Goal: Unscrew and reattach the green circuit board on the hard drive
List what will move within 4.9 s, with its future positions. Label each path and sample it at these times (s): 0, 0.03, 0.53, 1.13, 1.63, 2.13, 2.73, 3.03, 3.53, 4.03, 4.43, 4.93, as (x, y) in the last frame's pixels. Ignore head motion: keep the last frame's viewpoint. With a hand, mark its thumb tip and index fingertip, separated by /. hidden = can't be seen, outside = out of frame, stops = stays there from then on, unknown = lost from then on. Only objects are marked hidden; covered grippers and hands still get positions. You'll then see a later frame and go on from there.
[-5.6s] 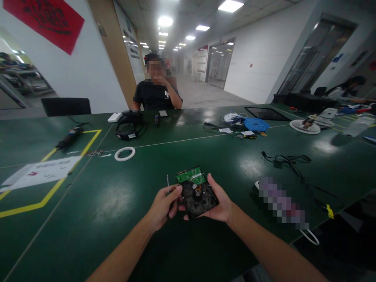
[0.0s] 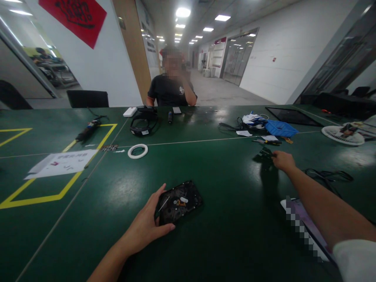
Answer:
black hard drive: (179, 203) (179, 203) (179, 203) (179, 205) (177, 208) (177, 210) (177, 210) (177, 210) (179, 208) (171, 210) (171, 196) (169, 198)
green circuit board: (265, 155) (264, 154) (264, 159) (260, 161) (248, 168) (229, 173) (226, 176) (228, 175) (239, 174) (230, 175) (218, 178) (182, 192)
dark-handled screwdriver: (159, 212) (159, 212) (158, 213) (158, 213) (157, 215) (158, 216) (158, 216) (158, 216) (163, 215) (149, 215) (140, 199) (148, 207)
left hand: (170, 223)/(165, 185) (170, 223)/(164, 185) (170, 223)/(165, 185) (170, 225)/(165, 187) (170, 230)/(164, 191) (169, 233)/(164, 192) (170, 232)/(165, 193) (170, 232)/(165, 193) (175, 233)/(165, 192) (160, 230)/(157, 189) (147, 201)/(147, 192) (158, 206)/(159, 207)
right hand: (272, 157)/(271, 156) (271, 156)/(270, 155) (274, 159)/(269, 157) (268, 165)/(266, 166) (256, 175)/(255, 175) (236, 178)/(234, 176) (235, 177)/(230, 176) (237, 180)/(234, 179) (244, 179)/(243, 178) (236, 181)/(235, 178) (224, 183)/(224, 178) (189, 191)/(193, 186)

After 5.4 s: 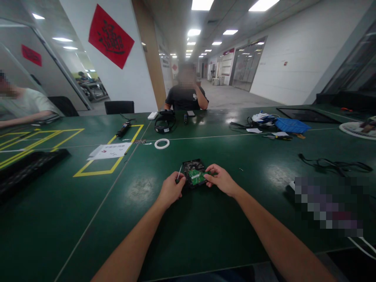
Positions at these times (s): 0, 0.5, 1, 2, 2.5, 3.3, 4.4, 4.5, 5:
right hand: (205, 175)/(207, 172) (201, 182)/(203, 174) (203, 185)/(203, 176) (210, 182)/(209, 170) (242, 168)/(240, 168) (233, 168)/(229, 168) (232, 165)/(229, 162) (239, 163)/(234, 159) (238, 167)/(232, 164)

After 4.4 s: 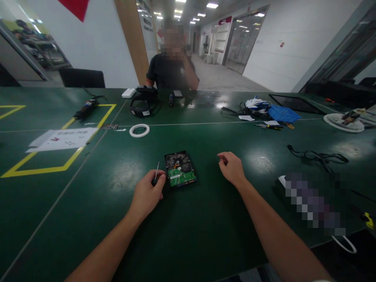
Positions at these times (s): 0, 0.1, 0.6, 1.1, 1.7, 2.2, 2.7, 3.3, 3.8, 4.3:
dark-handled screwdriver: (154, 179) (155, 180) (156, 180) (156, 180) (156, 179) (157, 180) (158, 179) (160, 180) (161, 181) (163, 184)
left hand: (165, 175)/(165, 174) (165, 175)/(165, 174) (165, 175)/(166, 174) (165, 176)/(165, 173) (165, 176)/(165, 173) (166, 176)/(166, 173) (167, 177)/(167, 178) (169, 180)/(169, 178) (171, 181)/(170, 181) (171, 181)/(175, 176)
right hand: (223, 159)/(219, 156) (230, 157)/(225, 152) (229, 160)/(223, 157) (228, 157)/(227, 159) (220, 162)/(220, 158) (229, 155)/(228, 156) (229, 158)/(231, 163) (230, 165)/(230, 166) (203, 170)/(202, 169) (194, 176)/(193, 177)

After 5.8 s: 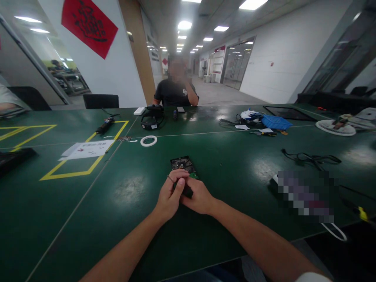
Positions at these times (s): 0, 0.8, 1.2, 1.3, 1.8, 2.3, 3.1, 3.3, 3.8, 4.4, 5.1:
dark-handled screwdriver: (184, 189) (198, 170) (201, 168) (199, 167) (208, 156) (208, 162) (206, 160) (204, 159) (201, 156) (203, 156) (204, 159)
left hand: (183, 178)/(188, 176) (180, 177)/(180, 179) (182, 179)/(182, 184) (182, 179)/(182, 185) (185, 185)/(187, 178) stops
right hand: (179, 196)/(176, 186) (195, 173)/(193, 168) (198, 168)/(198, 168) (197, 170)/(197, 167) (204, 155)/(207, 152) (202, 161)/(205, 158) (200, 160)/(205, 148) (202, 160)/(203, 148) (197, 158)/(202, 147) (202, 160)/(205, 150) (202, 162)/(203, 153)

